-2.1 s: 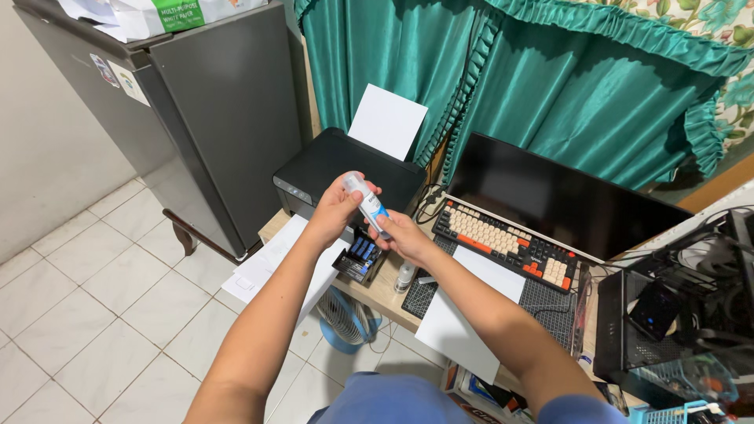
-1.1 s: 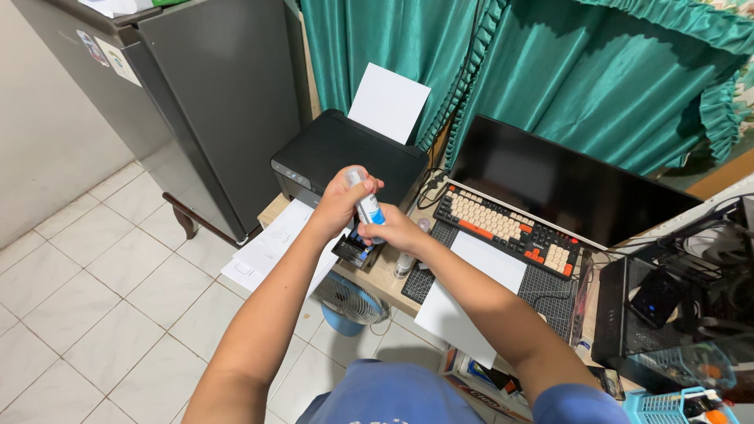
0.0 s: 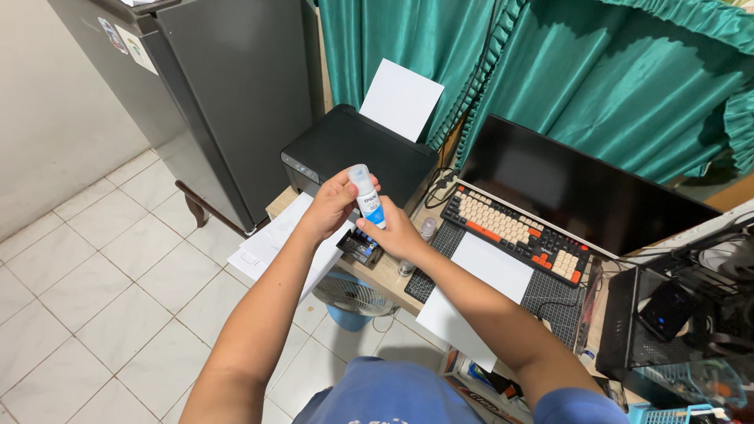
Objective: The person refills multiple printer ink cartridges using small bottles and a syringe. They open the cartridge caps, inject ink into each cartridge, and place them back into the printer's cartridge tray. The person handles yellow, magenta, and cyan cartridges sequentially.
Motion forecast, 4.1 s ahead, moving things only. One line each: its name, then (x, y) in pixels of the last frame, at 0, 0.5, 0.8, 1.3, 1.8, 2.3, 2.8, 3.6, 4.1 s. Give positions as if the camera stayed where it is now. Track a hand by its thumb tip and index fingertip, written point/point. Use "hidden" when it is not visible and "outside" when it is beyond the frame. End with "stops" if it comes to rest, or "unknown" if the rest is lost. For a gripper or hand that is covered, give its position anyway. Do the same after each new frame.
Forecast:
ink bottle with white and cyan label: (369, 204) (362, 208) (373, 211) (370, 218) (358, 223) (343, 230) (327, 228) stops
clear plastic bottle cap: (359, 177) (369, 179) (383, 197) (379, 202) (374, 208) (363, 217) (353, 214) stops
left hand: (357, 183)/(369, 171) (365, 193)/(374, 181) (386, 224)/(375, 196) (380, 232)/(373, 218) (365, 240)/(362, 224) (348, 246)/(343, 236) (332, 244)/(330, 231) stops
right hand: (359, 222)/(369, 207) (387, 201)/(379, 201) (378, 185)/(382, 191) (377, 192)/(382, 203) (371, 205)/(367, 194) (351, 223)/(346, 210) (334, 226)/(332, 197) (337, 219)/(344, 222) (334, 235)/(329, 204)

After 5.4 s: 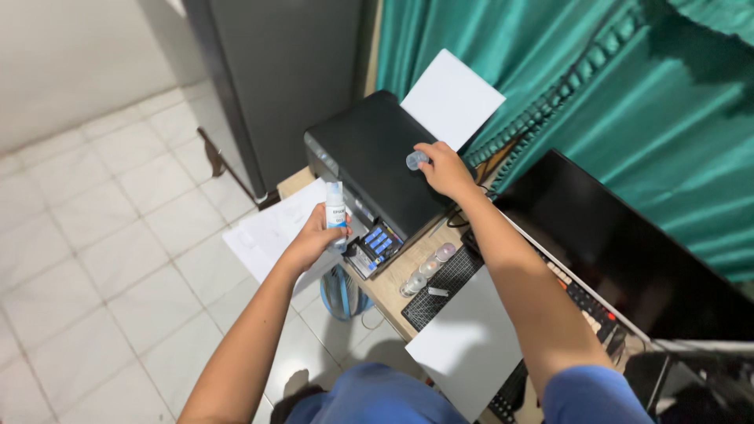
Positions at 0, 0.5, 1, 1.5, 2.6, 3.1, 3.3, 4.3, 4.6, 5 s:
ink bottle with white and cyan label: (336, 213) (317, 211) (338, 166) (330, 166) (396, 212) (429, 245) (426, 250) (391, 235) (387, 233) (384, 233)
left hand: (345, 230)/(341, 210) (321, 218)/(329, 206) (325, 159)/(343, 151) (313, 153)/(336, 157) (362, 209)/(374, 194) (363, 206)/(390, 190) stops
right hand: (421, 165)/(417, 147) (401, 169)/(401, 145) (330, 174)/(338, 164) (343, 160)/(334, 169) (388, 242)/(396, 225) (427, 268)/(435, 253) (426, 270)/(434, 255) (397, 242)/(385, 230) (389, 235)/(378, 226) (387, 227)/(374, 216)

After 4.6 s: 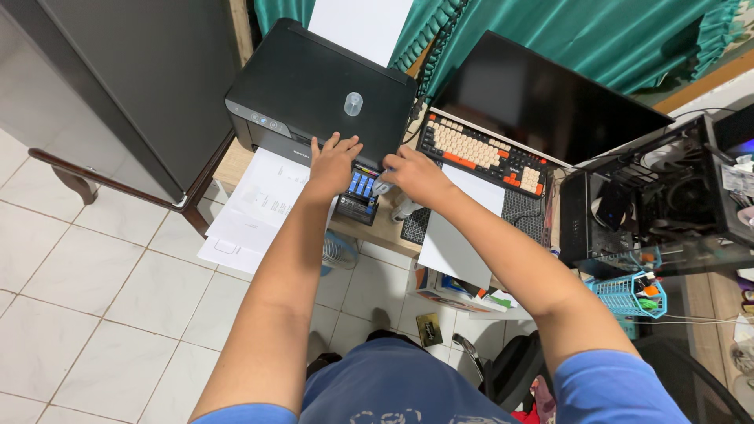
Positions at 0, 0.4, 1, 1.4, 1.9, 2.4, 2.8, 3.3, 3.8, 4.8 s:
left hand: (350, 170)/(364, 142) (349, 169)/(365, 141) (352, 172)/(370, 145) (366, 168)/(378, 139) (407, 179)/(393, 159) (402, 182)/(389, 164) stops
right hand: (398, 183)/(383, 180) (392, 177)/(373, 173) (426, 190)/(414, 153) (423, 180)/(407, 155) (423, 165)/(409, 162) (432, 161)/(414, 151) (430, 168)/(410, 160) (427, 172)/(415, 155) (425, 183)/(411, 163) (425, 185)/(409, 159)

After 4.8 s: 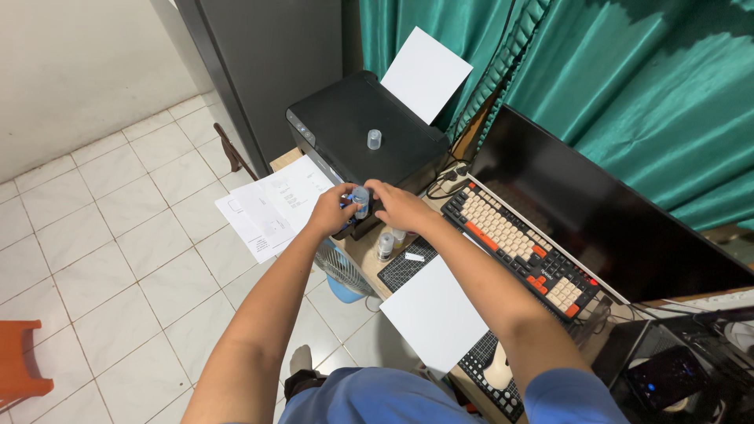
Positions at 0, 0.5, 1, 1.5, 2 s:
left hand: (360, 207)/(359, 188) (361, 205)/(358, 186) (361, 205)/(359, 185) (341, 201)/(353, 175) (331, 201)/(358, 175)
right hand: (378, 216)/(367, 185) (376, 217)/(365, 188) (380, 217)/(368, 184) (397, 209)/(384, 180) (386, 218)/(378, 192)

